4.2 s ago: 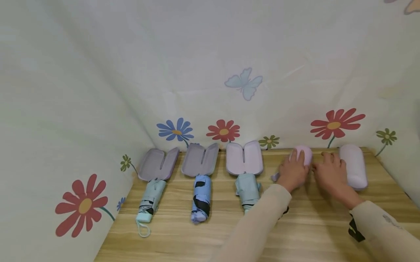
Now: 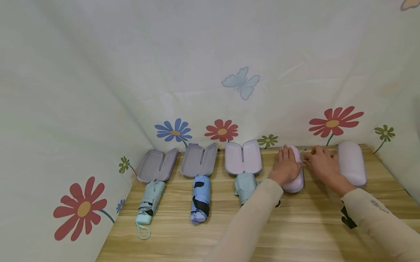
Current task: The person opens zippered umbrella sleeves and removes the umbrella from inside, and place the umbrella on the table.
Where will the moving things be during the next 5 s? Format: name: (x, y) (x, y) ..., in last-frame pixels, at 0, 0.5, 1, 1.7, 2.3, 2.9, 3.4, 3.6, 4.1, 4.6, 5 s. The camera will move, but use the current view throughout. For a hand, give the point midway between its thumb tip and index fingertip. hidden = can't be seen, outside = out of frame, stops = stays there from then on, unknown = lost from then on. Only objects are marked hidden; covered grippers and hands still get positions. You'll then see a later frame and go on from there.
pale pink zippered umbrella case: (291, 169) (297, 172) (300, 179) (302, 186) (301, 180) (300, 162) (297, 162) (294, 162) stops
left hand: (289, 153) (300, 161) (312, 177) (314, 189) (308, 182) (296, 156) (280, 150) (278, 158) (284, 167) stops
right hand: (297, 160) (304, 153) (319, 151) (319, 155) (315, 155) (310, 156) (306, 155) (301, 155) (296, 154) stops

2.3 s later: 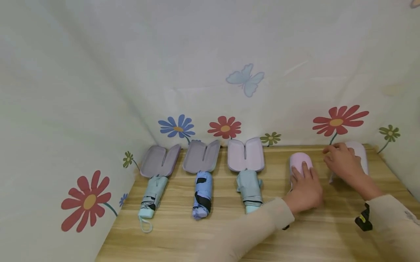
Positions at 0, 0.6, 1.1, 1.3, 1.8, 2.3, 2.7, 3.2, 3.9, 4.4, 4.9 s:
pale pink zippered umbrella case: (303, 178) (303, 161) (299, 160) (296, 161) stops
left hand: (310, 181) (299, 154) (283, 149) (280, 156) (286, 166) (287, 165) (286, 163) stops
right hand: (318, 154) (313, 155) (309, 154) (304, 153) (299, 152) (301, 152) (300, 151) (301, 153) (302, 151) (302, 152) (304, 154)

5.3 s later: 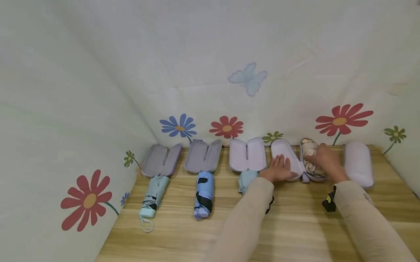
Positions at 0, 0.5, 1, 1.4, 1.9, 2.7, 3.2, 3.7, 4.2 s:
beige folded umbrella: (312, 159) (314, 160) (317, 164) (317, 209) (312, 203) stops
right hand: (306, 154) (307, 155) (310, 159) (308, 193) (302, 191) (300, 190) (300, 191) (300, 190) (321, 179)

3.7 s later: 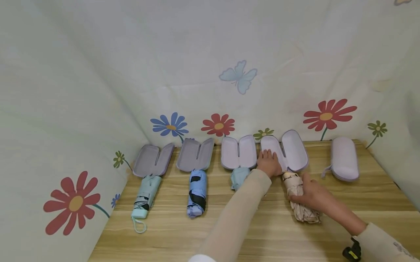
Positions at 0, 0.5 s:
right hand: (290, 185) (309, 173)

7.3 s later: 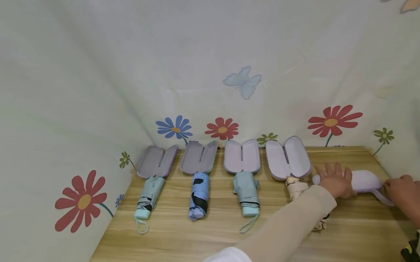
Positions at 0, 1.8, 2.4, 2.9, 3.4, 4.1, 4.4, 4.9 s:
left hand: (346, 180) (341, 169) (344, 175) (345, 176) (343, 173) (342, 174) (345, 176) (349, 180)

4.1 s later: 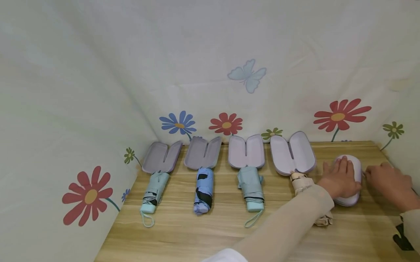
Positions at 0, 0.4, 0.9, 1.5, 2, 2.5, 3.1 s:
left hand: (349, 170) (351, 173) (355, 176) (354, 167) (348, 167) (349, 168) (351, 171)

